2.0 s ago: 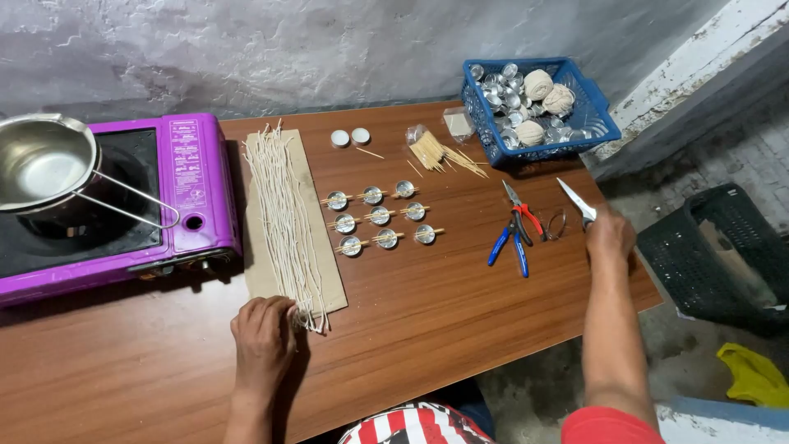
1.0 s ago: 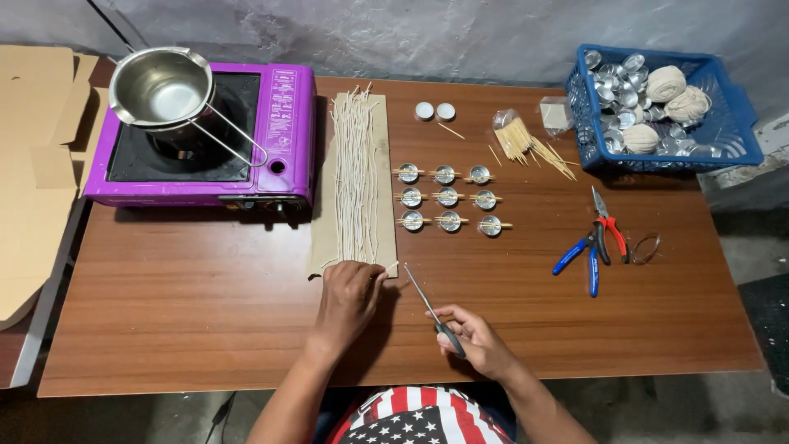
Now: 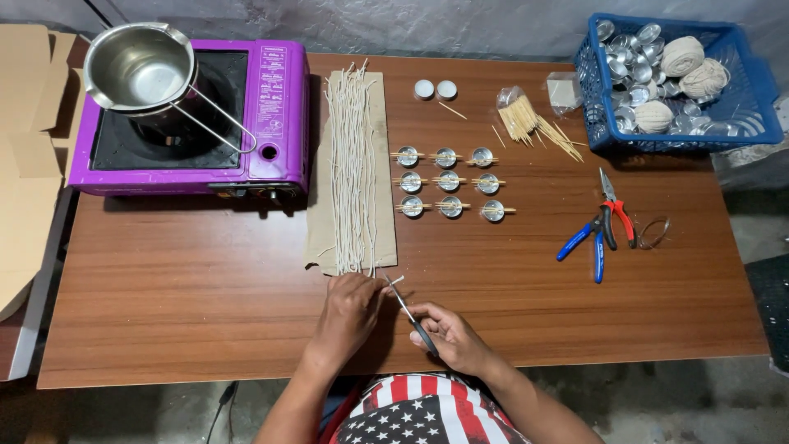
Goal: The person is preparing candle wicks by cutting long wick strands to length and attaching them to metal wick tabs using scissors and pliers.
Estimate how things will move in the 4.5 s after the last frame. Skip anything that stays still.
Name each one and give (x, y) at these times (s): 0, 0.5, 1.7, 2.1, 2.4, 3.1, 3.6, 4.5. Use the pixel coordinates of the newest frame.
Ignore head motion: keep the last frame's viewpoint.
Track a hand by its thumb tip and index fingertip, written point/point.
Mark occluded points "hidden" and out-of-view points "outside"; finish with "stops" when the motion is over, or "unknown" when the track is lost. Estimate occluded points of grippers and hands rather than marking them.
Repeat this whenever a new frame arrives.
black-handled scissors: (413, 319) (412, 318) (422, 317) (423, 317) (427, 320) (649, 217) (681, 229) (674, 237)
left hand: (387, 291)/(387, 287) (389, 294)/(388, 294) (365, 289)/(364, 271) (325, 274)/(327, 268) (326, 276)/(329, 270) (334, 264)/(332, 254) (323, 248)/(321, 240) (320, 246)/(318, 239)
right hand: (412, 336)/(402, 313) (414, 335)/(405, 321) (424, 331)/(408, 318) (426, 334)/(408, 296) (432, 337)/(410, 295) (640, 243)/(652, 215) (689, 248)/(693, 238) (540, 150)/(538, 147)

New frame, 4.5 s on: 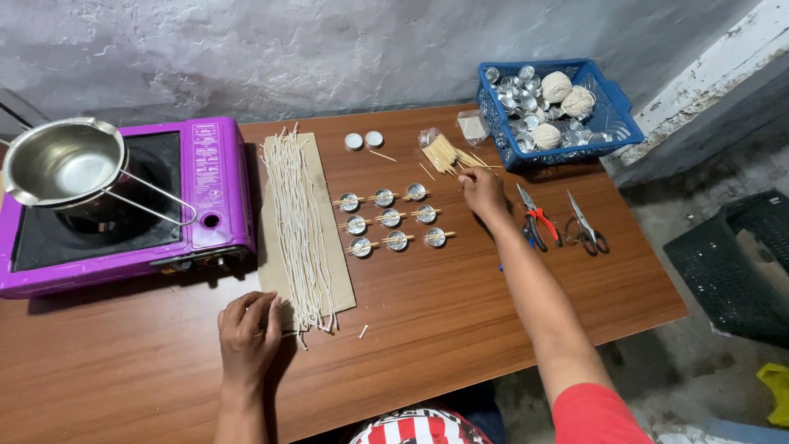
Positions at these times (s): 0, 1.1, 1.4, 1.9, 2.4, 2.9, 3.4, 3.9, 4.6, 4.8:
pair of wooden toothpicks: hidden (462, 177) (439, 207) (374, 287) (378, 294) (375, 294) (375, 297) (376, 301) (368, 289) (370, 290)
left hand: (276, 301)/(273, 295) (273, 302)/(270, 296) (299, 301)/(296, 293) (372, 290)/(371, 285) (377, 293)/(375, 287) (368, 291)/(366, 284) (371, 296)/(368, 287) (370, 309)/(374, 302) (356, 295)/(358, 291) (361, 293)/(361, 291)
right hand: (463, 178)/(461, 176) (471, 186)/(471, 193) (449, 219)/(449, 216) (388, 298)/(382, 287) (392, 304)/(385, 299) (384, 299)/(378, 293) (385, 300)/(380, 297) (380, 301)/(379, 299) (479, 210)/(477, 200) (483, 209)/(483, 205)

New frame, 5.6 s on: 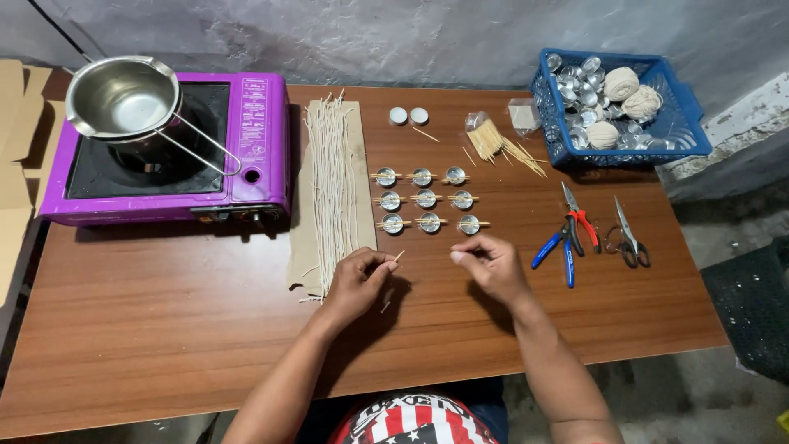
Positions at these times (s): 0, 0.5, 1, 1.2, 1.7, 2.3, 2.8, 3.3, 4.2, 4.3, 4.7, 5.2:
pair of wooden toothpicks: (396, 259) (403, 266) (396, 260) (401, 261) (403, 267) (407, 290) (402, 287) (406, 277) (403, 297) (400, 294) (403, 277) (408, 301)
left hand: (392, 266)/(393, 262) (403, 277)/(403, 273) (393, 266)/(394, 263) (396, 266)/(397, 263) (398, 269)/(399, 264) (397, 293)/(399, 294) (389, 298)/(394, 294) (403, 284)/(404, 284) (386, 313)/(392, 310) (387, 305)/(392, 302) (397, 280)/(399, 282) (396, 301)/(396, 303)
right hand: (454, 254)/(454, 245) (414, 261)/(408, 255) (413, 276)/(409, 271) (410, 278)/(403, 271) (409, 282)/(402, 273) (410, 283)/(406, 283) (407, 287)/(401, 285) (409, 287)/(405, 283) (403, 290)/(407, 294) (403, 290)/(404, 292) (404, 287)/(400, 285) (411, 293)/(404, 297)

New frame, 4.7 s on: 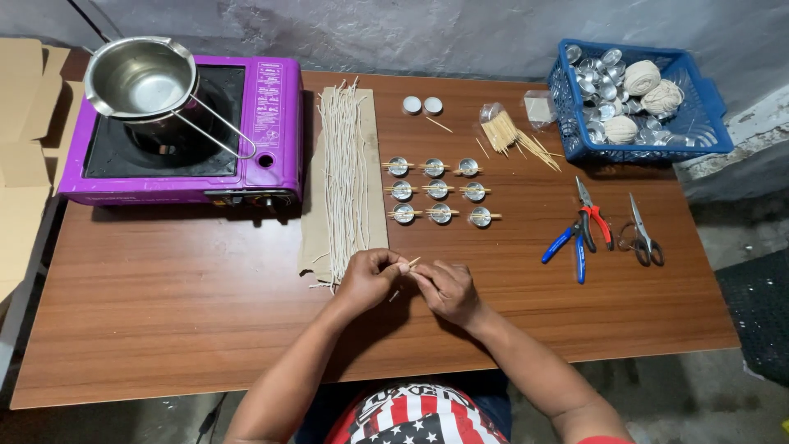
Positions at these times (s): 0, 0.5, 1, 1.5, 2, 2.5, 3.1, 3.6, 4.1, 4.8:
blue-handled wire cutters: (571, 243) (571, 243) (571, 243) (571, 243) (571, 243) (571, 243) (571, 243) (566, 235) (547, 250) (436, 281)
pair of wooden toothpicks: (412, 263) (416, 287) (405, 276) (413, 264) (413, 293) (410, 267) (414, 269) (408, 258) (398, 251) (409, 265)
thin piece of copper wire: hidden hidden hidden hidden hidden hidden (425, 284) (427, 276) (461, 227) (469, 234)
left hand: (406, 266)/(407, 268) (404, 287)/(404, 289) (394, 284)/(400, 282) (406, 268)/(409, 269) (403, 294)/(403, 292) (404, 274)/(405, 274) (410, 275)/(413, 278) (409, 268)/(409, 266) (399, 251)/(399, 248) (414, 266)/(413, 260)
right hand: (413, 273)/(409, 271) (420, 279)/(413, 283) (407, 275)/(407, 278) (412, 272)/(409, 273) (414, 284)/(413, 286) (415, 282)/(414, 280) (508, 236)/(505, 230) (544, 248)/(560, 256) (538, 286)/(546, 258) (427, 302)/(443, 294)

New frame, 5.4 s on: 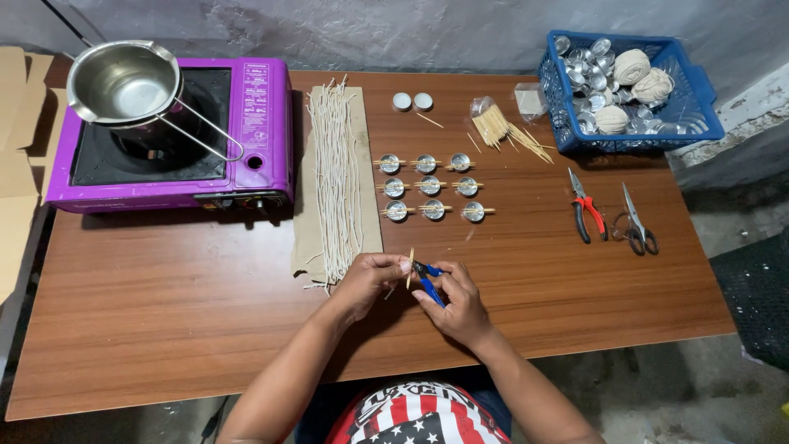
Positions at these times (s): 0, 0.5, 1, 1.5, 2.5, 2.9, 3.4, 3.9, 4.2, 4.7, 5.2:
blue-handled wire cutters: (428, 277) (427, 278) (429, 277) (428, 278) (428, 278) (439, 276) (534, 240) (533, 238) (542, 251) stops
pair of wooden toothpicks: (409, 268) (410, 270) (412, 270) (411, 270) (410, 269) (409, 268) (408, 264) (406, 261) (417, 267) (408, 284) (410, 283)
thin piece of copper wire: (469, 236) (473, 245) (472, 234) (468, 233) (457, 221) hidden hidden hidden hidden hidden hidden
left hand: (414, 269)/(416, 261) (414, 271)/(416, 263) (418, 271)/(420, 265) (414, 271)/(416, 264) (415, 270)/(418, 262) (417, 268)/(418, 261) (409, 273)/(411, 266) (404, 269)/(408, 266) (412, 274)/(415, 269) (409, 279)/(412, 278) (408, 276)/(404, 276)
right hand: (417, 294)/(435, 293) (416, 292)/(434, 291) (417, 290)/(435, 291) (416, 291)/(437, 294) (418, 290)/(438, 293) (425, 284)/(443, 294) (521, 246)/(542, 258) (521, 249)/(544, 245) (429, 273)/(425, 264) (418, 273)/(414, 275) (422, 272)/(416, 272)

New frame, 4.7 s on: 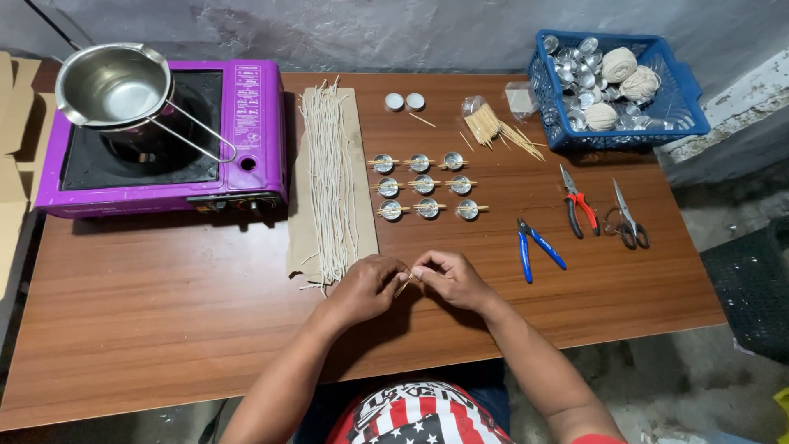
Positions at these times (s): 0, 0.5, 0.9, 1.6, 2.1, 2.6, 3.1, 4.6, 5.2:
pair of wooden toothpicks: (404, 284) (407, 282) (406, 290) (410, 295) (418, 266) (416, 269) (407, 276) (416, 270) (415, 268)
short piece of white wick: hidden hidden hidden (414, 283) (418, 266) hidden hidden (415, 272) (413, 269)
left hand: (405, 278)/(409, 278) (405, 275)/(400, 275) (404, 277)/(399, 284) (415, 293)/(416, 298) (413, 277)/(416, 271) (415, 275)/(415, 269) (413, 285)/(409, 277) (415, 277)/(415, 272) (413, 277)/(417, 270)
right hand: (415, 272)/(410, 274) (418, 271)/(412, 271) (416, 276)/(411, 277) (416, 281)/(415, 284) (426, 264)/(424, 265) stops

